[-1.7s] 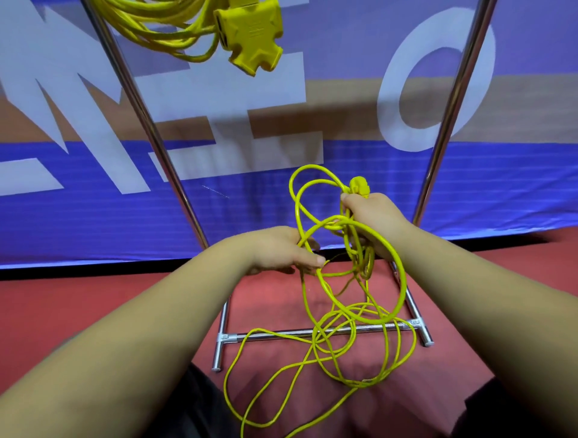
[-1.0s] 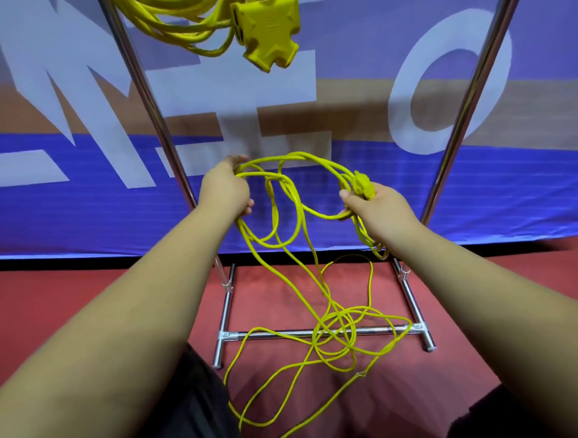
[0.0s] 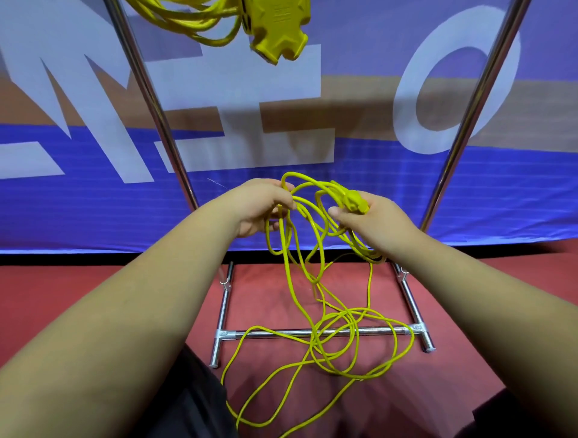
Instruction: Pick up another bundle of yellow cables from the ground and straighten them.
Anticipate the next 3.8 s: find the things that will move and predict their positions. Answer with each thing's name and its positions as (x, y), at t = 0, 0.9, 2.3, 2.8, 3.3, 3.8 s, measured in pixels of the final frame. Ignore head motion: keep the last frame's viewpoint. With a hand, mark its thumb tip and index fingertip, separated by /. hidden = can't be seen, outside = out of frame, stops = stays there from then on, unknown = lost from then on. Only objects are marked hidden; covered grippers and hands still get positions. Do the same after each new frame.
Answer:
long yellow extension cable: (322, 260) (331, 256) (346, 266) (348, 271) (355, 270) (389, 236)
left hand: (294, 209)/(298, 194) (303, 211)/(314, 185) (305, 238)/(301, 224) (248, 258)/(243, 262) (345, 338)/(332, 318) (341, 244)/(332, 246)
right hand: (331, 207)/(339, 215) (338, 195)/(342, 213) (345, 200)/(334, 205) (396, 164)/(381, 165) (405, 150)/(392, 150) (410, 168)/(404, 170)

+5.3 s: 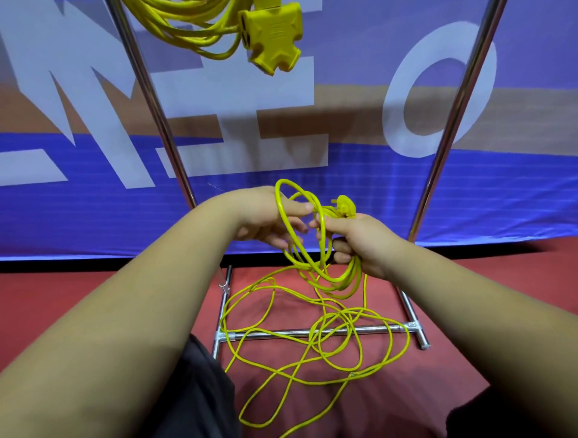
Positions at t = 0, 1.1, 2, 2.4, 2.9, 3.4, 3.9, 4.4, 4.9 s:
long yellow extension cable: (327, 274) (349, 266) (365, 270) (367, 267) (380, 267) (354, 276) (376, 264) (358, 254) (338, 269)
left hand: (314, 210)/(309, 223) (265, 222)/(270, 232) (350, 321)/(352, 281) (335, 369)/(347, 367) (323, 336)/(334, 297) (341, 321)/(347, 303) (324, 219)/(323, 220) (309, 153)/(319, 149) (278, 166)/(292, 157)
right hand: (317, 220)/(311, 227) (357, 196)/(350, 206) (364, 169)/(355, 185) (403, 150)/(401, 163) (407, 161)/(406, 170) (397, 156)/(392, 162) (387, 170)/(389, 177) (376, 192)/(370, 200) (342, 197)/(333, 208)

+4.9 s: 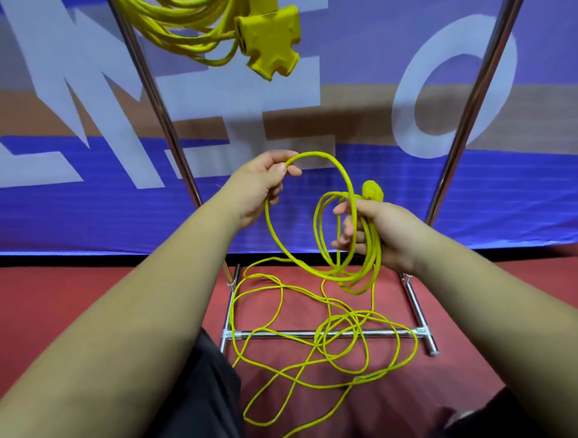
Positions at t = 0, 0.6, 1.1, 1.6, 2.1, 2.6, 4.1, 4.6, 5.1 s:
long yellow extension cable: (339, 275) (348, 282) (354, 284) (358, 276) (362, 282) (361, 287) (365, 253) (341, 273) (346, 268)
left hand: (280, 170)/(294, 161) (308, 200)/(320, 196) (322, 191)/(334, 187) (322, 206)/(323, 215) (345, 209)/(341, 193) (338, 218)/(348, 210) (319, 184)/(320, 198) (315, 179)/(321, 183) (307, 229)/(313, 238)
right hand: (344, 202)/(335, 214) (345, 190)/(343, 202) (353, 183)/(347, 201) (373, 174)/(373, 186) (368, 168)/(372, 189) (363, 176)/(358, 198) (353, 192)/(376, 207) (339, 195)/(333, 214) (350, 171)/(358, 184)

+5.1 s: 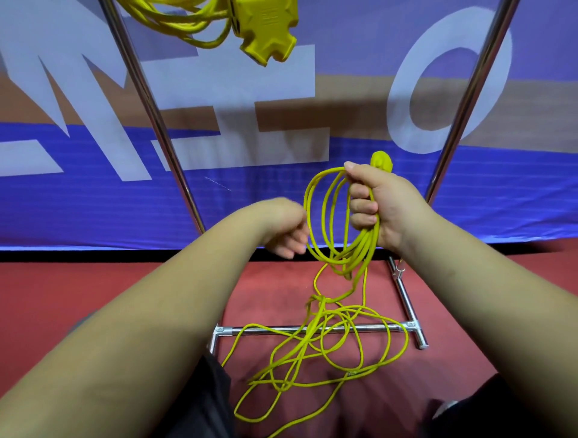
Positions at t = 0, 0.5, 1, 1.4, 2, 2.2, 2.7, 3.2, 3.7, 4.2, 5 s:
long yellow extension cable: (341, 264) (353, 261) (360, 282) (345, 282) (358, 270) (357, 262) (379, 257) (364, 269) (340, 262) (323, 278) (339, 275)
left hand: (301, 224)/(306, 234) (300, 278)/(316, 272) (245, 214)/(248, 212) (235, 156)/(239, 142) (306, 307)/(334, 294) (314, 336)/(334, 349) (285, 325)/(294, 331) (307, 203)/(313, 217) (291, 187)/(308, 170) (295, 181)/(302, 174) (301, 206)/(308, 200)
right hand: (346, 164)/(354, 178) (368, 154)/(379, 167) (377, 182)/(386, 190) (360, 202)/(369, 210) (369, 171)/(372, 183) (370, 164)/(367, 176) (395, 157)/(388, 168) (363, 199)/(387, 211) (346, 207)/(345, 208) (319, 217)/(320, 210) (360, 213)/(361, 208)

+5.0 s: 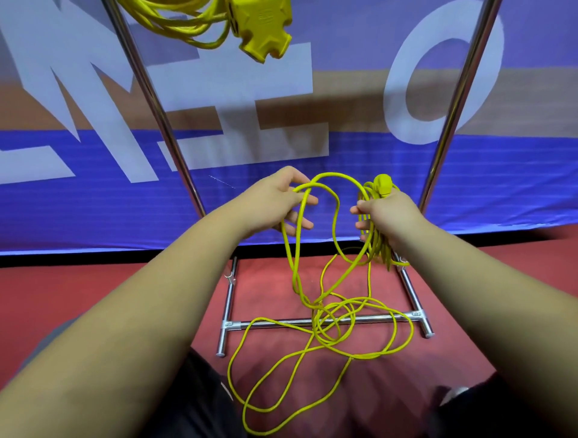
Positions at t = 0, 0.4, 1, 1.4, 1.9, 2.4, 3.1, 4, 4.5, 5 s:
long yellow extension cable: (341, 262) (333, 253) (329, 268) (332, 266) (325, 250) (325, 256) (339, 260) (326, 261) (333, 244) (333, 260)
left hand: (303, 196)/(309, 190) (297, 167)/(313, 164) (286, 173)/(284, 172) (306, 263)/(320, 261) (263, 183)/(272, 185) (204, 185)/(217, 174) (337, 295)/(326, 291) (261, 117)/(271, 117) (310, 220)/(317, 217) (312, 179)/(314, 191)
right hand: (360, 203)/(361, 197) (339, 209)/(336, 197) (325, 201)/(326, 200) (349, 191)/(351, 188) (368, 205)/(369, 207) (384, 220)/(382, 225) (355, 193)/(360, 191) (327, 206)/(321, 221) (340, 162)/(340, 162) (342, 186)/(342, 188)

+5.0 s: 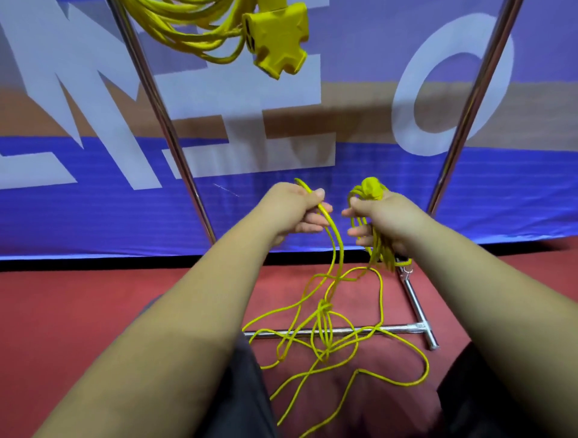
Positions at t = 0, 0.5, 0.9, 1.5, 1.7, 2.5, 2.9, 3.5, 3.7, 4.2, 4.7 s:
long yellow extension cable: (341, 275) (328, 288) (339, 276) (356, 275) (363, 272) (382, 256) (370, 268) (356, 286) (344, 290) (353, 283) (357, 264)
left hand: (321, 193)/(323, 205) (267, 177)/(277, 176) (315, 215)/(311, 228) (272, 207)/(274, 203) (248, 222)/(231, 211) (316, 253)/(298, 266) (330, 214)/(338, 215) (310, 199)/(314, 200) (296, 201)/(300, 201) (308, 247)/(312, 257) (333, 327)/(344, 318)
right hand: (351, 200)/(350, 202) (322, 234)/(316, 237) (342, 202)/(337, 206) (361, 209)/(356, 210) (364, 208)/(362, 209) (397, 176)/(386, 182) (369, 195)/(369, 208) (335, 224)/(332, 234) (336, 216)/(325, 234) (353, 211)/(343, 212) (364, 191)/(356, 188)

